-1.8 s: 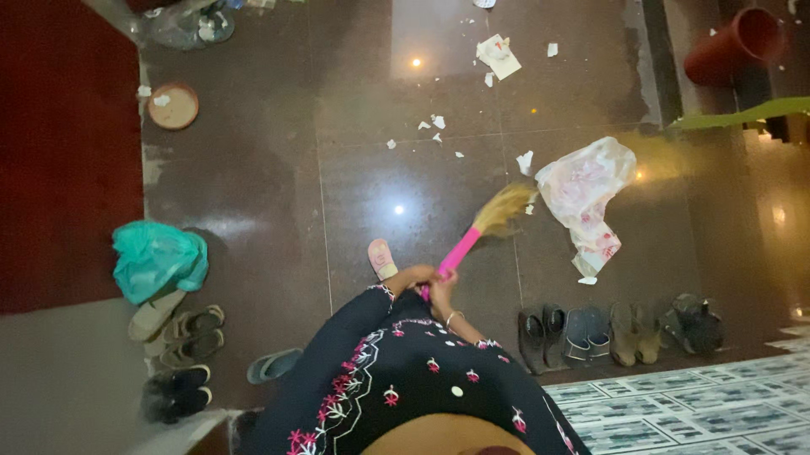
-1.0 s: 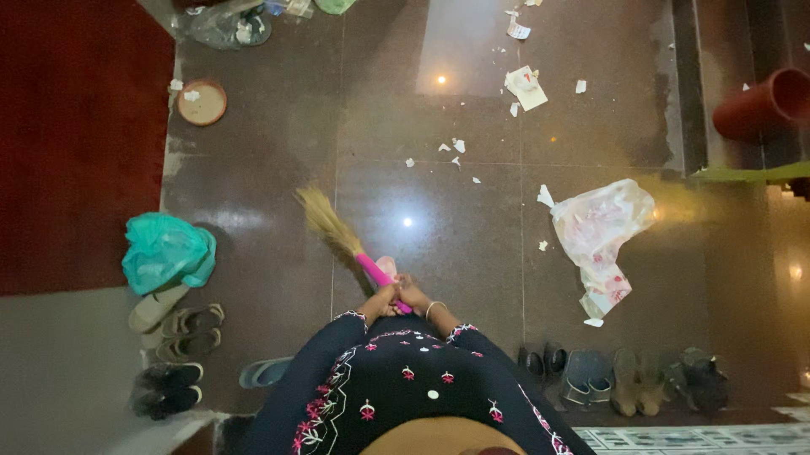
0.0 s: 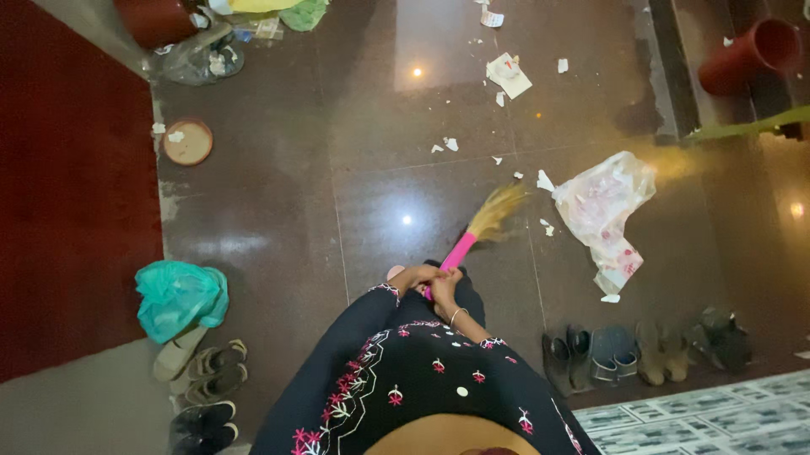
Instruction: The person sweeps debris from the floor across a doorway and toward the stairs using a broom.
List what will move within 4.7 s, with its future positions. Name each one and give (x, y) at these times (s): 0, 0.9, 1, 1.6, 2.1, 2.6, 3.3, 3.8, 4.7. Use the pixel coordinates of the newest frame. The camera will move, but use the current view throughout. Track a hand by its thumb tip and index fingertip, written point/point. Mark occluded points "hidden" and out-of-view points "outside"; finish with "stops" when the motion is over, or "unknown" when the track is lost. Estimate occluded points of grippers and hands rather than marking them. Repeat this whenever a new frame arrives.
grass broom with pink handle: (472, 234) (378, 226) (388, 218) (468, 199) (364, 193) (413, 212) (431, 162) (390, 217) (478, 138)
small white paper scrap: (451, 144) (451, 144) (451, 144) (495, 132) (581, 152) stops
left hand: (452, 269)/(447, 282) (430, 245)/(437, 270) (437, 244)/(443, 263) (452, 249)/(447, 261) (406, 236)/(411, 255) (451, 266)/(444, 279) (458, 236)/(459, 241) (438, 245)/(436, 256) (478, 207)/(479, 210)
right hand: (429, 269)/(448, 258) (413, 253)/(406, 254) (422, 247)/(414, 248) (425, 251)/(439, 243) (390, 256)/(392, 240) (436, 265)/(438, 257) (433, 245)/(439, 231) (422, 249)/(421, 241) (452, 212)/(456, 194)

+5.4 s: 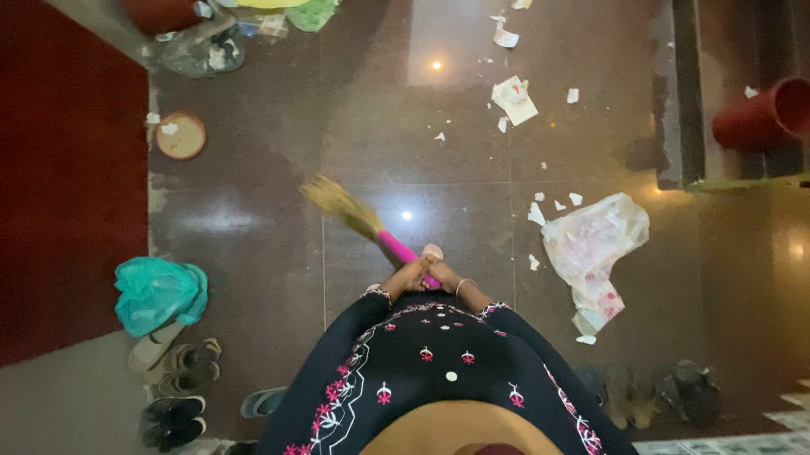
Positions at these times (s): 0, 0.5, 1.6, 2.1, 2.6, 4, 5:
grass broom with pink handle: (377, 231) (459, 204) (398, 176) (488, 178) (482, 136) (446, 121) (434, 118)
left hand: (435, 255)/(442, 265) (477, 245)/(477, 262) (441, 211)/(447, 219) (488, 232)/(493, 233) (467, 207)/(467, 218) (449, 197)/(460, 203) (441, 178)/(438, 191)
right hand: (414, 263)/(409, 261) (456, 245)/(459, 240) (419, 211)/(417, 210) (466, 222)/(472, 214) (441, 211)/(448, 200) (433, 213)/(448, 191) (415, 171)/(428, 165)

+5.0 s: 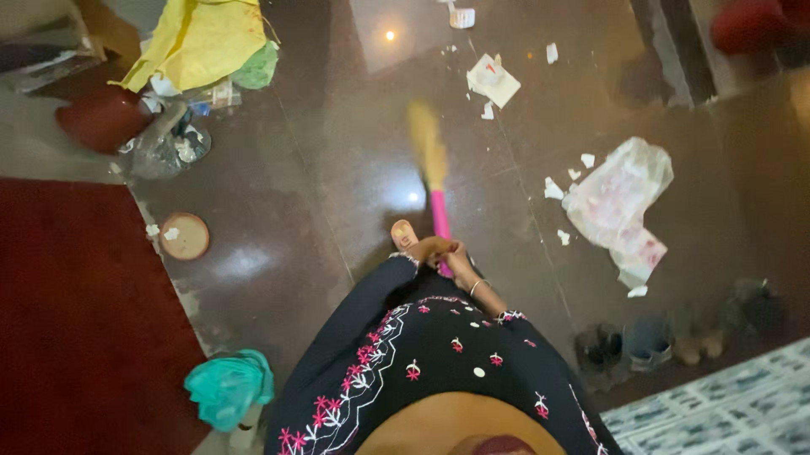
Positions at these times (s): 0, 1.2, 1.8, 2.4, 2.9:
grass broom with pink handle: (435, 188) (379, 176) (492, 139) (360, 96) (353, 135)
white paper sheet with red marks: (492, 80) (492, 80) (541, 53) (659, 41) (659, 41)
left hand: (464, 246)/(464, 256) (435, 196)/(434, 214) (488, 182)/(481, 190) (410, 159)/(405, 157) (401, 154)/(406, 163)
right hand: (438, 253)/(447, 239) (407, 205)/(401, 210) (468, 175)/(462, 175) (394, 173)/(397, 167) (389, 180)/(391, 179)

